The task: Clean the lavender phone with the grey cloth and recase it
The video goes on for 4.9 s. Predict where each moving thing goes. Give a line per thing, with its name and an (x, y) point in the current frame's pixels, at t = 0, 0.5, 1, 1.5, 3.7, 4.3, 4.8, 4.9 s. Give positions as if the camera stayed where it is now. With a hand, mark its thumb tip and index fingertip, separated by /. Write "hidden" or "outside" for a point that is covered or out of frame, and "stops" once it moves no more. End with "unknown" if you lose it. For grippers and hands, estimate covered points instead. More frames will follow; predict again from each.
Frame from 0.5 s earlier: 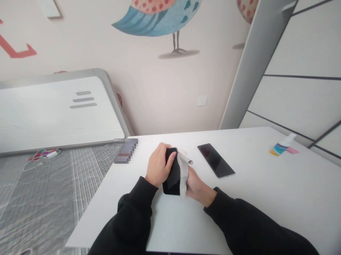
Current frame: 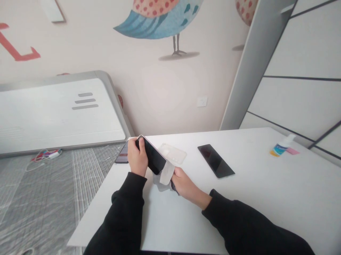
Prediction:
lavender phone: (152, 157) (164, 154) (162, 153) (163, 152) (171, 179) (184, 154) (182, 156) (182, 157)
grey cloth: (166, 176) (180, 165) (177, 167) (175, 171) (180, 188) (184, 166) (189, 154) (190, 151)
left hand: (140, 139)/(141, 141) (153, 142)/(152, 146) (150, 141)/(149, 145) (148, 141)/(148, 145) (176, 155)/(174, 160) (181, 158)/(181, 157) (179, 159)/(179, 164) (178, 158)/(178, 166)
right hand: (162, 172)/(166, 179) (176, 155)/(174, 161) (172, 160)/(171, 161) (170, 162)/(170, 163) (170, 166)/(167, 169) (183, 155)/(184, 150) unknown

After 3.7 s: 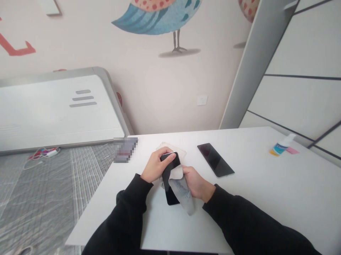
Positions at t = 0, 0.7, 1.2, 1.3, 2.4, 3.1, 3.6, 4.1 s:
lavender phone: (170, 178) (184, 153) (182, 155) (182, 156) (182, 151) (182, 156) (187, 152) (185, 156)
grey cloth: (180, 188) (184, 165) (189, 153) (190, 150) (179, 156) (184, 155) (179, 163) (187, 153)
left hand: (176, 154)/(174, 159) (181, 157)/(181, 156) (179, 158)/(179, 163) (178, 158)/(178, 165) (173, 150)/(179, 152) (175, 151)/(181, 158) (175, 150)/(182, 156) (178, 154)/(181, 163)
right hand: (170, 165)/(167, 168) (183, 155)/(184, 149) unknown

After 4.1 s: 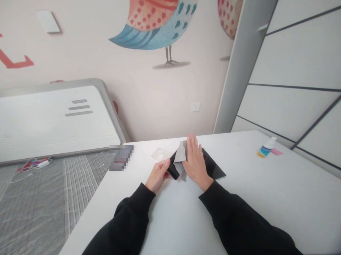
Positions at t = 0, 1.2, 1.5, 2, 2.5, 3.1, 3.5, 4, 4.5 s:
lavender phone: (178, 161) (175, 154) (174, 154) (176, 156) (173, 156) (170, 153) (169, 160) (172, 168) (173, 169)
grey cloth: (181, 159) (185, 153) (184, 157) (182, 158) (180, 160) (173, 164) (172, 159) (180, 151) (176, 153)
left hand: (171, 159)/(175, 168) (173, 161)/(172, 157) (172, 160)/(169, 156) (174, 161)/(170, 159) (171, 159)/(167, 158) (170, 158)/(165, 148) (168, 158)/(176, 155) (167, 156)/(175, 156) (165, 157)/(175, 154)
right hand: (184, 154)/(187, 136) (187, 148)/(193, 145) (183, 150)/(183, 149) (183, 150)/(182, 146) (179, 152)/(181, 151) (173, 155)/(169, 149) (165, 169)/(172, 145) (173, 161)/(177, 138) (169, 166)/(171, 146)

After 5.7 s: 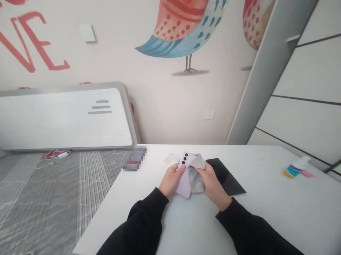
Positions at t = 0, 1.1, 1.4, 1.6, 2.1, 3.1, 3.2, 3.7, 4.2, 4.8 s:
grey cloth: (196, 172) (198, 167) (202, 171) (204, 171) (201, 168) (209, 166) (208, 166) (202, 170) stops
left hand: (188, 166)/(187, 170) (192, 171)/(190, 170) (193, 172)/(190, 170) (194, 172)/(191, 170) (196, 174)/(191, 172) (193, 171)/(189, 171) (192, 170)/(189, 171) (195, 173)/(191, 171) stops
right hand: (190, 165)/(190, 162) (191, 167)/(190, 159) (198, 160)/(187, 163) (199, 161)/(187, 163) (193, 167)/(192, 162) (219, 150)/(192, 158) (219, 149)/(193, 157) (194, 166)/(193, 159) (194, 163)/(193, 159) (193, 161)/(191, 157)

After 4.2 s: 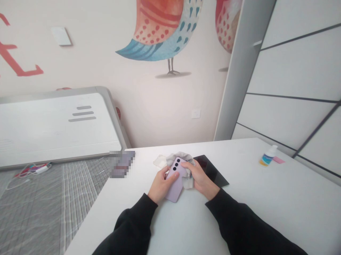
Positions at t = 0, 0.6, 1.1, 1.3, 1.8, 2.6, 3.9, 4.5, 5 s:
lavender phone: (176, 180) (176, 179) (166, 165) (166, 164) (172, 167) (180, 170) (197, 176) (188, 166) (195, 172)
grey cloth: (187, 169) (187, 169) (166, 171) (173, 163) (175, 160) (183, 162) (194, 167) (190, 166) (187, 166)
left hand: (181, 172)/(178, 172) (180, 175)/(179, 168) (154, 158)/(168, 159) (155, 157)/(168, 155) (162, 160)/(174, 159) (178, 174)/(171, 157) (189, 197)/(191, 179) (178, 168)/(175, 166) (188, 177)/(178, 169)
right hand: (179, 163)/(179, 159) (179, 161)/(177, 157) (159, 190)/(154, 170) (173, 170)/(168, 155) (173, 166)/(176, 150) (185, 157)/(183, 156) (203, 147)/(200, 164) unknown

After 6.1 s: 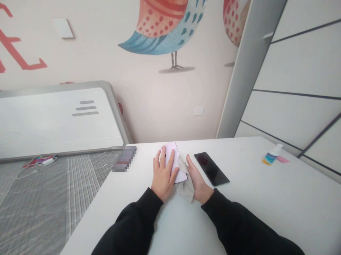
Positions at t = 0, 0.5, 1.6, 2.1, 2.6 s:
lavender phone: (174, 162) (182, 166) (188, 165) (192, 168) (183, 158)
grey cloth: (185, 183) (186, 171) (192, 170) (190, 174) (188, 179)
left hand: (176, 167)/(174, 151) (190, 181)/(186, 156) (193, 185)/(180, 155) (193, 186)/(184, 157) (173, 168)/(178, 155)
right hand: (182, 154)/(172, 155) (188, 153)/(172, 153) (196, 149)/(176, 151) unknown

